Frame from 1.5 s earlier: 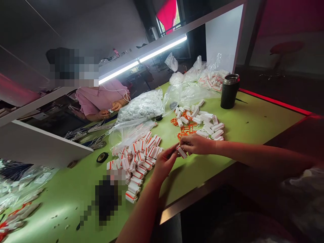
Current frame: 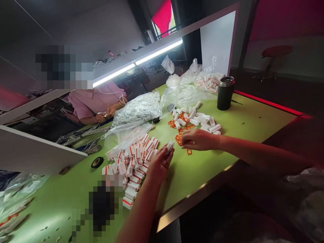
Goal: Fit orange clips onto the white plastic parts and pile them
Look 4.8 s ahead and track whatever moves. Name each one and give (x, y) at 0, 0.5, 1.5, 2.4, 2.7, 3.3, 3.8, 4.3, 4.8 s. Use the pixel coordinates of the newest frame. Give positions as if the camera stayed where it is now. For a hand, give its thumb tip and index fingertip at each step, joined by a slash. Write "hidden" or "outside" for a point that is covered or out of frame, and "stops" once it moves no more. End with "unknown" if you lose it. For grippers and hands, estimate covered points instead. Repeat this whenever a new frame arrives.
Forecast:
white plastic part: (170, 146) (168, 146) (177, 148) (176, 148) (175, 146) (175, 147) (176, 147) stops
left hand: (166, 148)/(167, 145) (163, 148)/(165, 142) (174, 155)/(176, 145) (175, 155)/(175, 145) (174, 152)/(173, 144) (174, 153)/(173, 145) (173, 151)/(173, 146) (173, 151)/(173, 146) (176, 153)/(176, 148)
right hand: (183, 149)/(183, 147) (186, 148)/(186, 150) (179, 145)/(183, 146) (182, 144)/(182, 143) stops

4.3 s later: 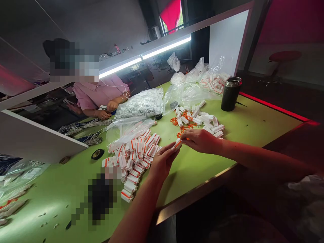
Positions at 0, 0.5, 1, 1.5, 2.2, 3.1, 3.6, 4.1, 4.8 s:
white plastic part: (178, 144) (180, 145) (183, 155) (181, 154) (180, 149) (177, 145) (176, 145) (172, 144) (143, 145)
orange clip: (178, 145) (180, 146) (182, 154) (183, 154) (181, 149) (178, 145) (178, 144) (173, 144) hidden
left hand: (175, 148)/(174, 143) (178, 150)/(177, 145) (181, 155)/(182, 151) (179, 155)/(180, 148) (181, 153)/(178, 140) (177, 151)/(171, 136) (177, 149)/(171, 135) (170, 148)/(169, 137) (145, 146)/(145, 142)
right hand: (183, 141)/(181, 142) (184, 142)/(182, 143) (186, 149)/(183, 149) (182, 147)/(182, 146) (184, 145)/(180, 143) (181, 150)/(174, 141) (183, 150)/(172, 139) (183, 135)/(180, 136) (193, 133)/(190, 131)

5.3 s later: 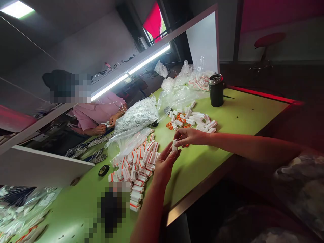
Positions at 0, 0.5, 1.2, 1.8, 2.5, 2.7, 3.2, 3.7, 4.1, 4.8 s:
white plastic part: (175, 146) (170, 147) (179, 152) (177, 151) (175, 151) (173, 150) (173, 149) (173, 149) (175, 151) (174, 147)
orange clip: hidden (183, 136) (174, 148) (175, 151) (175, 150) (174, 149) (173, 149) (173, 149) (174, 151) (174, 147)
left hand: (173, 152)/(171, 142) (169, 151)/(167, 145) (171, 150)/(176, 150) (173, 155)/(176, 147) (171, 156)/(174, 147) (170, 155)/(172, 146) (170, 155)/(170, 146) (173, 155)/(171, 146) (176, 157)/(174, 147) (175, 156)/(175, 145)
right hand: (174, 145)/(176, 140) (185, 137)/(184, 137) (175, 146)/(177, 145) (178, 147)/(178, 148) (177, 148)/(178, 148) (177, 146)/(179, 144) (178, 143)/(179, 145) (176, 143)/(176, 145) (177, 144)/(177, 144) (177, 146)/(173, 141)

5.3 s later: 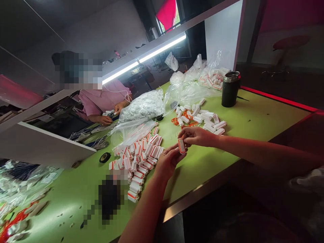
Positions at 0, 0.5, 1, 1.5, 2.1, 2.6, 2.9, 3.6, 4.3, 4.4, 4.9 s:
white plastic part: (182, 146) (182, 148) (180, 144) (180, 146) (163, 151) (159, 147) (163, 149) hidden hidden hidden hidden
orange clip: (181, 146) (183, 147) (181, 144) (181, 145) (164, 151) hidden hidden hidden hidden hidden hidden
white plastic part: hidden hidden hidden hidden hidden hidden hidden hidden (180, 117) (179, 119) (175, 142)
left hand: (179, 149)/(182, 143) (181, 148)/(182, 145) (179, 147)/(179, 143) (180, 149)/(179, 142) (168, 149)/(169, 148) (162, 147)/(163, 147) (165, 149)/(166, 148) (167, 150)/(169, 143) (183, 152)/(186, 147) (180, 150)/(182, 144) (170, 144)/(176, 141)
right hand: (185, 143)/(180, 139) (184, 144)/(180, 142) (185, 148)/(176, 139) (185, 147)/(175, 138) (203, 121)/(203, 124) (204, 107)/(203, 109) (227, 74)/(253, 51) (190, 122)/(186, 120) (183, 123)/(180, 122) (183, 123)/(179, 121) (184, 137)/(181, 137)

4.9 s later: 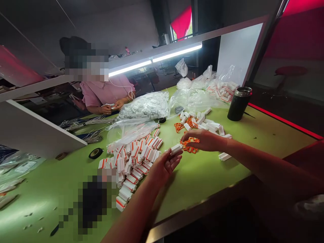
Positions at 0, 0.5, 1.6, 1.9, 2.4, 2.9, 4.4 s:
white plastic part: (176, 148) (176, 149) (181, 156) (181, 157) (178, 153) stops
orange clip: hidden (188, 141) (180, 156) (179, 157) (178, 154) (179, 152) (177, 151)
left hand: (171, 150)/(177, 148) (171, 152)/(175, 146) (176, 152)/(183, 152) (180, 159)/(183, 152) (176, 157)/(181, 150) (174, 155)/(178, 148) (175, 156)/(176, 148)
right hand: (188, 146)/(184, 144) (191, 145)/(193, 146) (184, 150)/(184, 154) (184, 151)/(183, 155) (183, 151)/(182, 151) (187, 149)/(187, 150) (187, 149)/(186, 148)

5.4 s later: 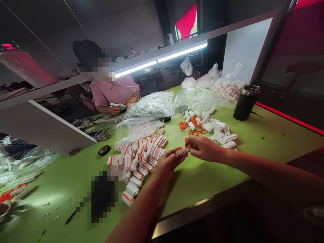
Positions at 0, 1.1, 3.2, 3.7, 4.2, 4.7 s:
white plastic part: (182, 152) (169, 158) stops
orange clip: (182, 151) hidden (153, 160) stops
clear plastic bag: (138, 130) (138, 130) (149, 134) (148, 135) (151, 134) (151, 136)
handful of clipped white parts: hidden hidden (169, 136) (171, 138) (159, 141) (149, 138)
left hand: (180, 156)/(181, 149) (150, 151)/(151, 140) (127, 143)/(122, 136) (128, 142)/(123, 136) (132, 142)/(129, 136) (128, 141)/(133, 150)
right hand: (192, 150)/(187, 149) (138, 135)/(131, 135) (168, 131)/(168, 130) (169, 145)/(171, 141) (149, 151)/(157, 148) (153, 157)/(156, 154)

